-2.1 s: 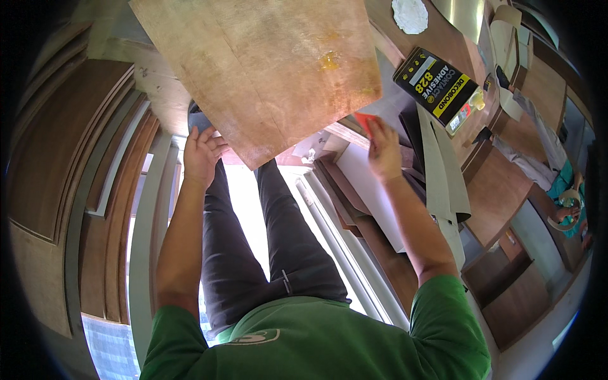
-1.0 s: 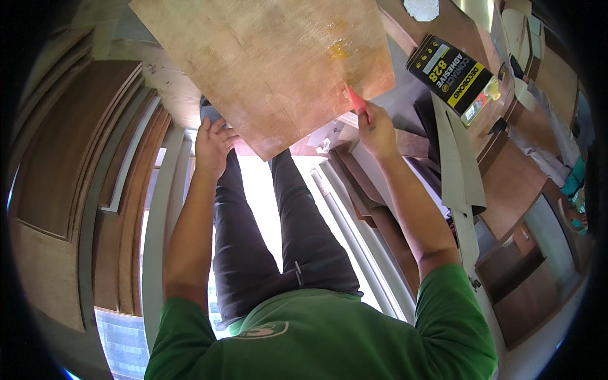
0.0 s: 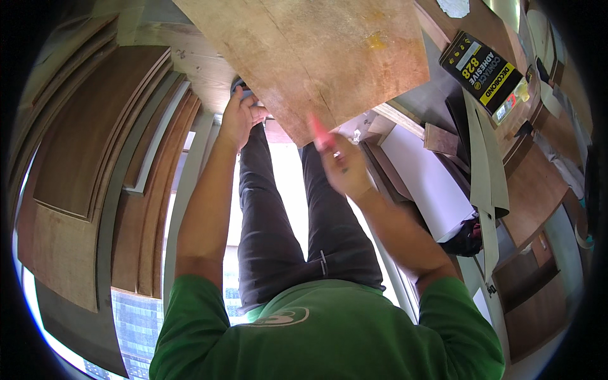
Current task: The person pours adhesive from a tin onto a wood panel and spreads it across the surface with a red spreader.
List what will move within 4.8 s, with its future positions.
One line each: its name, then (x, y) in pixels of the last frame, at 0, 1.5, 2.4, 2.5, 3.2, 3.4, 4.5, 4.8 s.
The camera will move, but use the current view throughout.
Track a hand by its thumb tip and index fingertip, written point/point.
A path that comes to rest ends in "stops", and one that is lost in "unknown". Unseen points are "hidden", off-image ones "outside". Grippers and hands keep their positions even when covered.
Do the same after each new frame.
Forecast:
red plastic spreader: (320, 132) (250, 97) (450, 58) (452, 56) (428, 88) (417, 63) (440, 49) (407, 46)
left hand: (239, 87)/(268, 95) (204, 60)/(247, 65) (230, 91)/(260, 92) stops
right hand: (325, 150)/(322, 140) (259, 115)/(260, 95) (454, 63)/(450, 56) (458, 62)/(455, 55) (434, 80)/(430, 80) (428, 51)/(423, 51) (446, 52)/(450, 34) (411, 47)/(412, 41)

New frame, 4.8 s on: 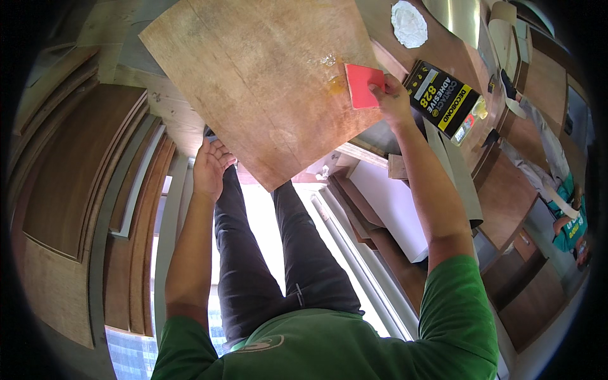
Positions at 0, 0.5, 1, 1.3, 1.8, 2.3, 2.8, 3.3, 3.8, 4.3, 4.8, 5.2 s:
red plastic spreader: (365, 85) (369, 82) (395, 85) (403, 80) (399, 80) (388, 63) (343, 121) (357, 72) (391, 30) (375, 71) (364, 89) (379, 32)
right hand: (369, 86)/(369, 80) (375, 82)/(379, 79) (402, 84)/(407, 83) (405, 81)/(406, 78) (406, 84)/(407, 79) (396, 66)/(398, 65) (355, 118)/(355, 115) (369, 71)/(374, 71) (395, 33)/(402, 35) (383, 68)/(387, 68) (381, 89)/(382, 88) (388, 34)/(390, 33)

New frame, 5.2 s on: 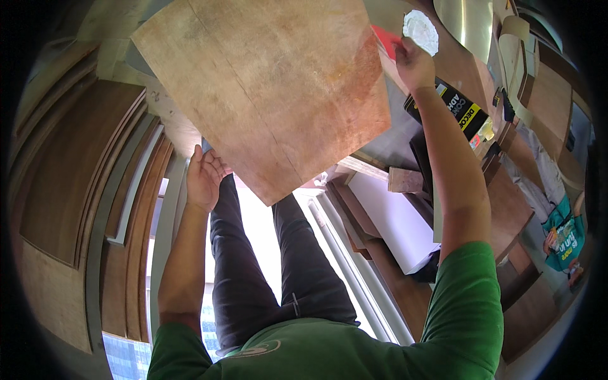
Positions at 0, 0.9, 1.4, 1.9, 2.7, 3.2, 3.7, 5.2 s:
red plastic spreader: (388, 42) (382, 104) (333, 78) (376, 36) (348, 15) (324, 30) (386, 15) (405, 92)
right hand: (397, 45)/(399, 43) (389, 108)/(387, 105) (355, 75)/(352, 71) (384, 31)/(390, 30) (356, 8)/(362, 8) (338, 23)/(342, 19) (391, 8)/(396, 6) (411, 89)/(408, 88)

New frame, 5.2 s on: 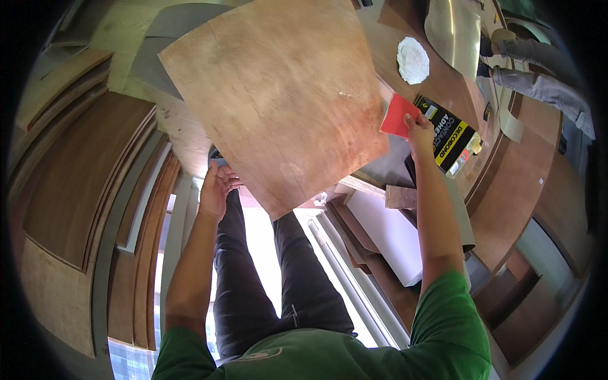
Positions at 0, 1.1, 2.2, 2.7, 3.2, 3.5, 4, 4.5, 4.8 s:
red plastic spreader: (400, 116) (387, 140) (337, 49) (297, 153) (268, 139) (286, 181) (348, 210) (375, 201) (414, 211)
left hand: (211, 161)/(236, 170) (210, 152)/(234, 150) (211, 152)/(236, 148) (206, 151)/(230, 147) (196, 151)/(222, 152) (192, 162)/(211, 164) (212, 238)/(215, 249) (199, 282)/(194, 275) (212, 279)/(207, 269)
right hand: (406, 112)/(403, 111) (388, 147)/(389, 148) (343, 66)/(336, 54) (324, 159)/(318, 146) (269, 163)/(273, 150) (291, 190)/(288, 181) (352, 212)/(348, 212) (382, 202)/(373, 198) (419, 215)/(411, 205)

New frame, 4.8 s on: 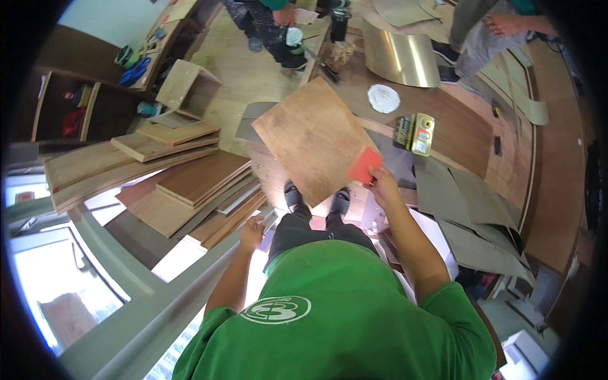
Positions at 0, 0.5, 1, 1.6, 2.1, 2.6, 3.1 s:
red plastic spreader: (366, 166) (327, 139) (266, 151) (236, 228) (234, 236) (230, 238) (227, 242)
black and yellow adhesive tin: (414, 134) (414, 134) (414, 134) (414, 135) (414, 125) stops
left hand: (264, 223)/(263, 221) (312, 165)/(321, 164) (267, 164)/(271, 167) (241, 239)/(239, 242) (240, 245)/(239, 253) (235, 252)/(232, 258) (231, 253)/(231, 262)
right hand: (368, 167)/(365, 164) (335, 148)/(332, 146) (369, 155)/(382, 156) (400, 148)/(430, 149) (408, 142)/(432, 137) (409, 131)/(430, 132) (404, 137)/(428, 141)

